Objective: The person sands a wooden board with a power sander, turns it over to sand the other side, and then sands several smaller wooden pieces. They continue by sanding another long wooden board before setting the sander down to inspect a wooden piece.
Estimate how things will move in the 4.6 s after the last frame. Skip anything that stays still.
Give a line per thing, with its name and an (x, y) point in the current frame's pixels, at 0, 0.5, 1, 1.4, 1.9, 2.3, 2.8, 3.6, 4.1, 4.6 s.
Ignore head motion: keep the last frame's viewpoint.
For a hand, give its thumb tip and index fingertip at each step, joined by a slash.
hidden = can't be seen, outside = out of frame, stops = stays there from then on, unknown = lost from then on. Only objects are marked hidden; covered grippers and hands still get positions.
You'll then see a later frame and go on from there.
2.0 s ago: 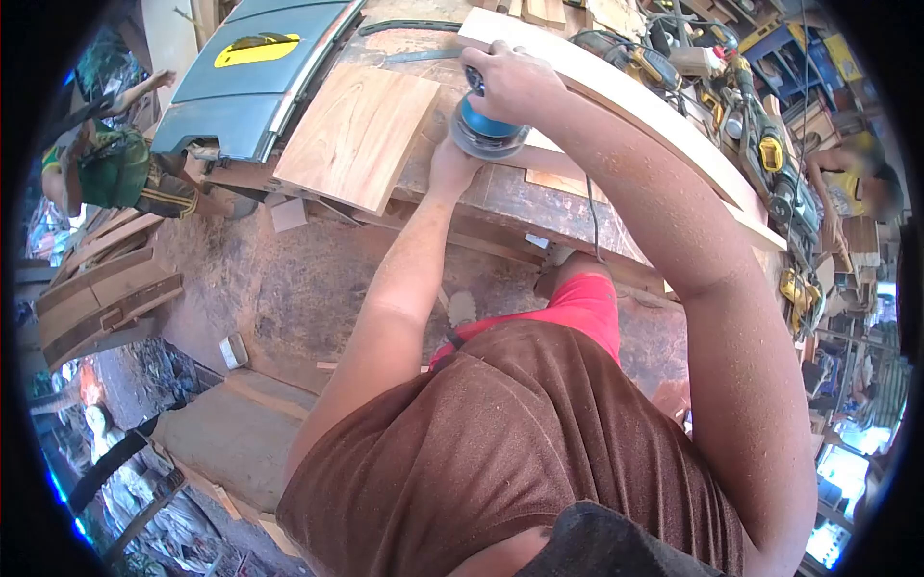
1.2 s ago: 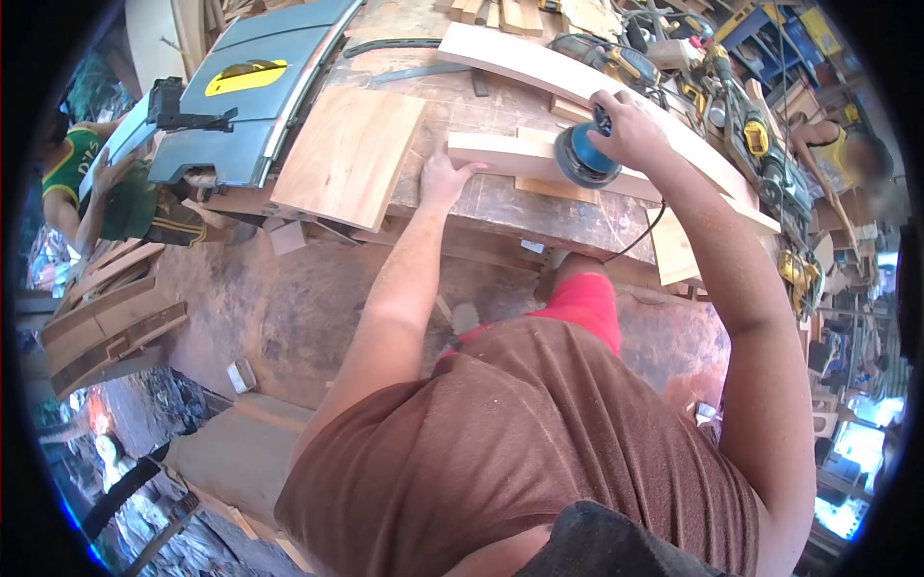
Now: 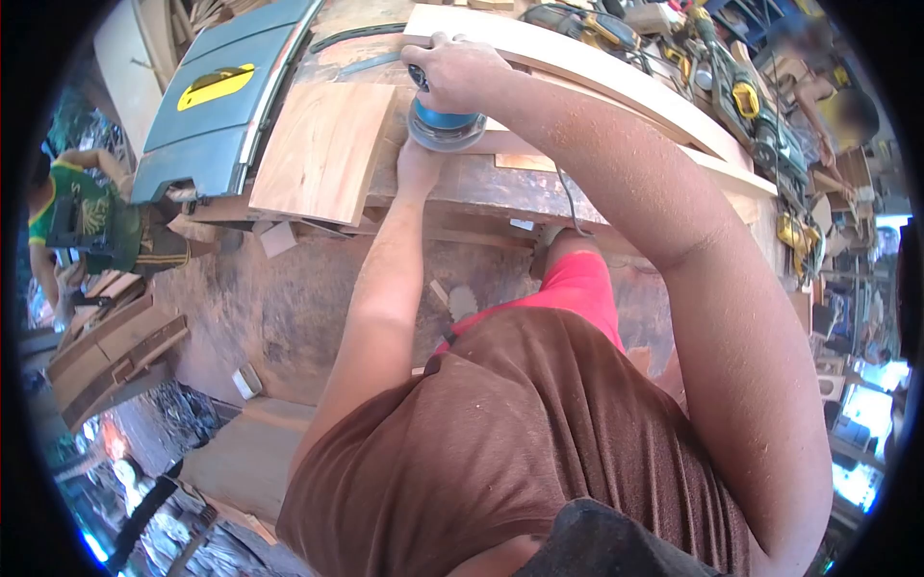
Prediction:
blue and black orbital sander: (445, 115) (588, 121) (675, 144) (571, 121) (443, 110) (453, 110) (461, 113) (491, 111) (550, 114) (599, 123)
left hand: (456, 141)/(431, 120) (461, 141)/(431, 120) (460, 137)/(429, 119) (461, 139)/(426, 120) (453, 141)/(433, 122) (454, 139)/(428, 120) (455, 140)/(426, 123) (461, 138)/(425, 121) (439, 124)/(427, 114) (502, 138)/(484, 101)
right hand: (422, 83)/(411, 54) (589, 98)/(590, 67) (682, 122)/(692, 99) (572, 100)/(568, 69) (425, 81)/(411, 51) (433, 81)/(419, 52) (445, 86)/(433, 54) (484, 86)/(471, 53) (548, 87)/(541, 57) (600, 96)/(599, 67)

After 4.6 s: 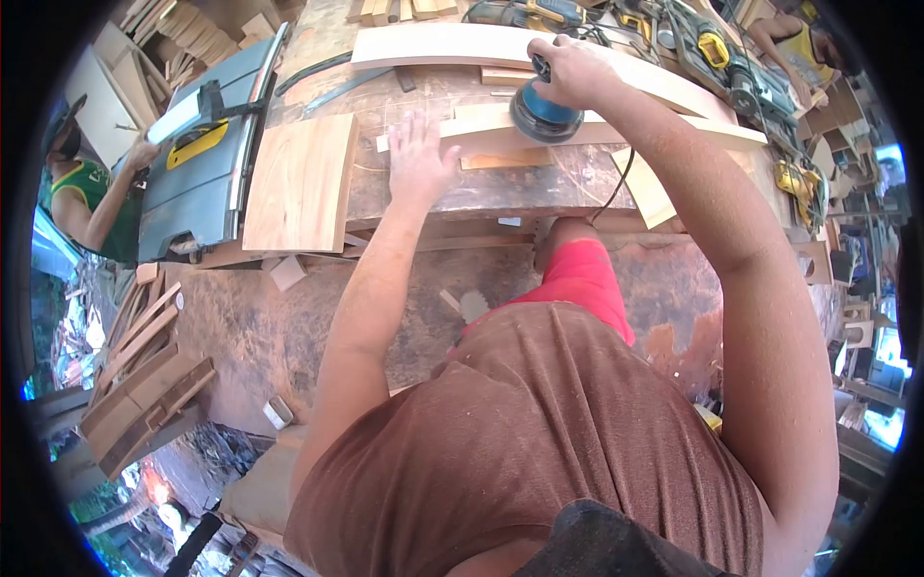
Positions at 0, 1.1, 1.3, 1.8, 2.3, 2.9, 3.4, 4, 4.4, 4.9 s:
blue and black orbital sander: (546, 107) (651, 109) (645, 111) (515, 111) (391, 125) (439, 111) (512, 86) (589, 87) (631, 100) (620, 104)
left hand: (456, 143)/(431, 111) (426, 160)/(401, 126) (415, 160)/(386, 129) (389, 161)/(365, 128) (412, 139)/(359, 105) (471, 122)/(429, 86) (533, 113)/(492, 70) (597, 119)/(564, 80) (529, 132)/(496, 102) (505, 135)/(481, 119)
right hand: (540, 79)/(532, 50) (654, 80)/(659, 55) (648, 84)/(652, 59) (506, 84)/(496, 55) (363, 107)/(342, 84) (421, 93)/(407, 65) (547, 65)/(534, 58) (587, 101)/(574, 79) (615, 105)/(610, 89) (598, 109)/(603, 92)

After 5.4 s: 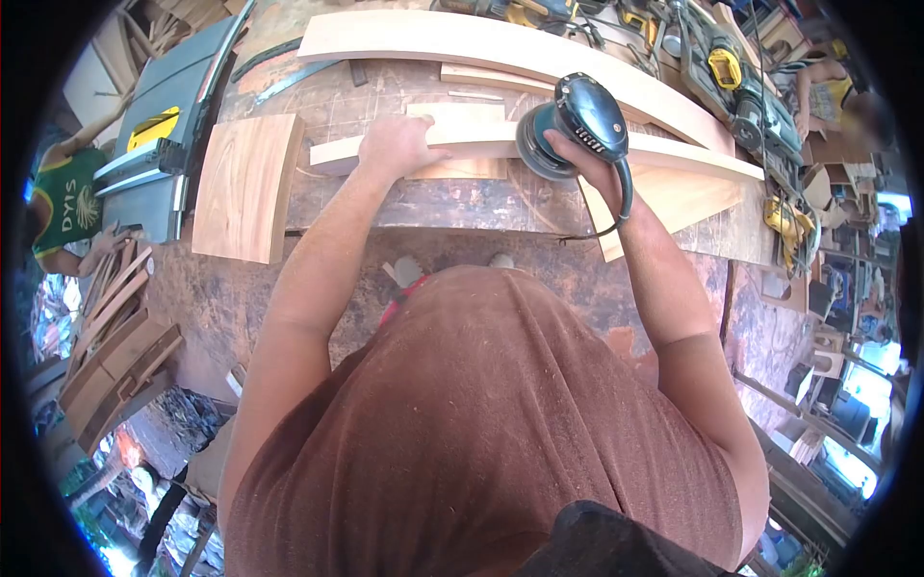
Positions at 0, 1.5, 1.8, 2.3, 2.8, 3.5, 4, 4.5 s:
blue and black orbital sander: (575, 127) (582, 127) (548, 119) (580, 121) (620, 124) (525, 110) (597, 120) (573, 115)
right hand: (546, 134)/(559, 110) (555, 130)/(564, 105) (519, 134)/(531, 101) (552, 125)/(561, 100) (592, 122)/(600, 109) (497, 127)/(522, 79) (564, 122)/(586, 96) (540, 120)/(559, 93)

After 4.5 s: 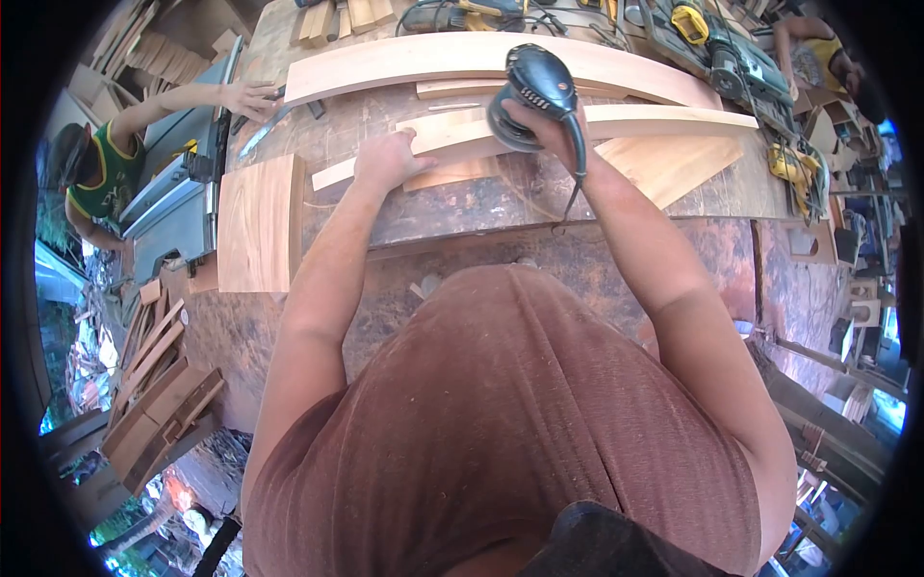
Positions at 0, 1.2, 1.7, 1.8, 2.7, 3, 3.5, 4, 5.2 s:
blue and black orbital sander: (534, 95) (613, 94) (560, 99) (535, 100) (450, 104) (472, 100) (479, 99) (493, 97) (463, 103)
left hand: (432, 160)/(408, 142) (501, 166)/(502, 116) (464, 169)/(453, 117) (474, 166)/(449, 106) (474, 147)/(437, 95) (487, 143)/(455, 88) (494, 142)/(463, 90) (504, 138)/(475, 86) (432, 158)/(411, 137)
right hand: (505, 107)/(518, 79) (587, 93)/(594, 85) (533, 108)/(543, 85) (509, 111)/(519, 86) (438, 132)/(442, 84) (461, 122)/(463, 89) (463, 128)/(465, 92) (474, 120)/(475, 93) (440, 128)/(448, 84)

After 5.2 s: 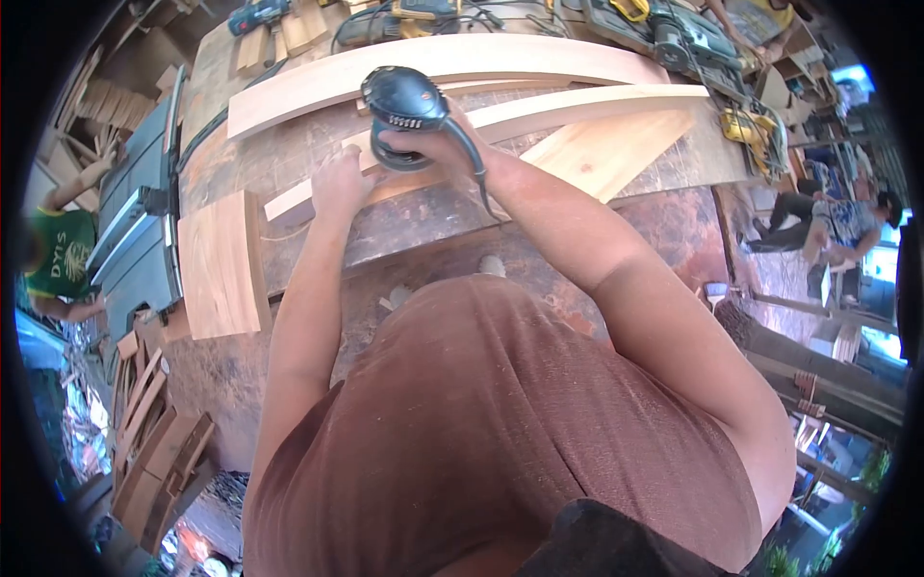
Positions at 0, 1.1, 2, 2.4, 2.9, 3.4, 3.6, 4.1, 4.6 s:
blue and black orbital sander: (404, 113) (534, 80) (463, 100) (327, 149) (257, 187) (370, 126) (435, 105) (569, 76) (577, 80)
left hand: (382, 172)/(358, 153) (409, 170)/(392, 121) (360, 194)/(335, 151) (291, 219)/(263, 198) (292, 241)/(278, 213) (302, 183)/(271, 155) (379, 164)/(353, 123) (460, 111)/(441, 110) (454, 163)/(442, 117)
right hand: (385, 141)/(388, 96) (507, 89)/(511, 73) (438, 118)/(440, 98) (311, 177)/(310, 151) (249, 216)/(242, 177) (351, 155)/(356, 110) (416, 123)/(429, 81) (544, 75)/(556, 60) (553, 79)/(557, 70)

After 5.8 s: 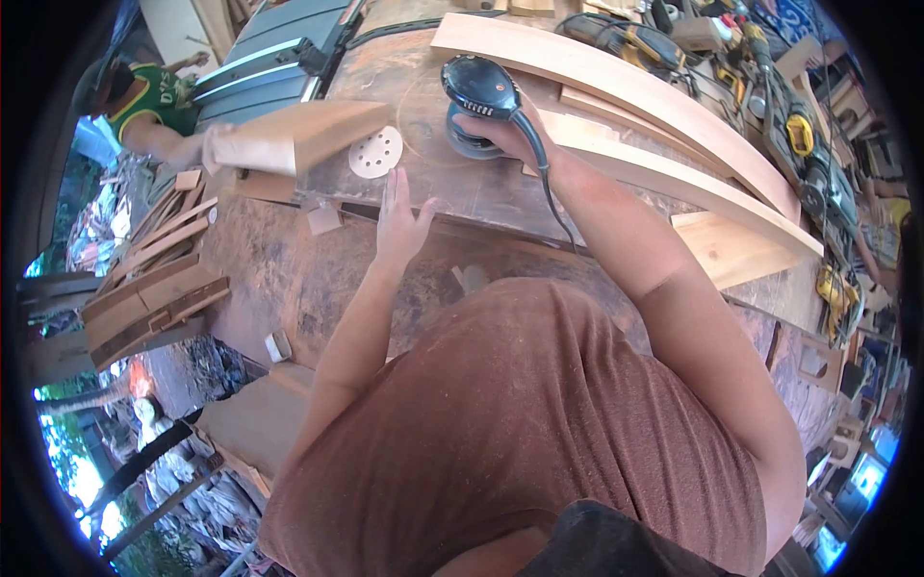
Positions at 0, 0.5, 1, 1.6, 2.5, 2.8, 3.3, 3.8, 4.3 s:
blue and black orbital sander: (479, 102) (500, 98) (656, 138) (771, 200) (686, 150) (616, 125) (626, 129) (745, 183) (813, 235)
left hand: (434, 196)/(397, 164) (442, 176)/(407, 140) (590, 159)/(575, 108) (673, 170)/(658, 151) (608, 232)/(615, 194) (623, 289)/(636, 260) (647, 366)/(662, 359) (694, 369)/(703, 357) (767, 266)/(768, 238)
right hand: (458, 122)/(466, 80) (481, 114)/(490, 77) (637, 146)/(655, 118) (760, 187)/(766, 182) (667, 152)/(676, 135) (591, 134)/(607, 106) (602, 138)/(628, 104) (730, 177)/(749, 163) (808, 225)/(814, 216)

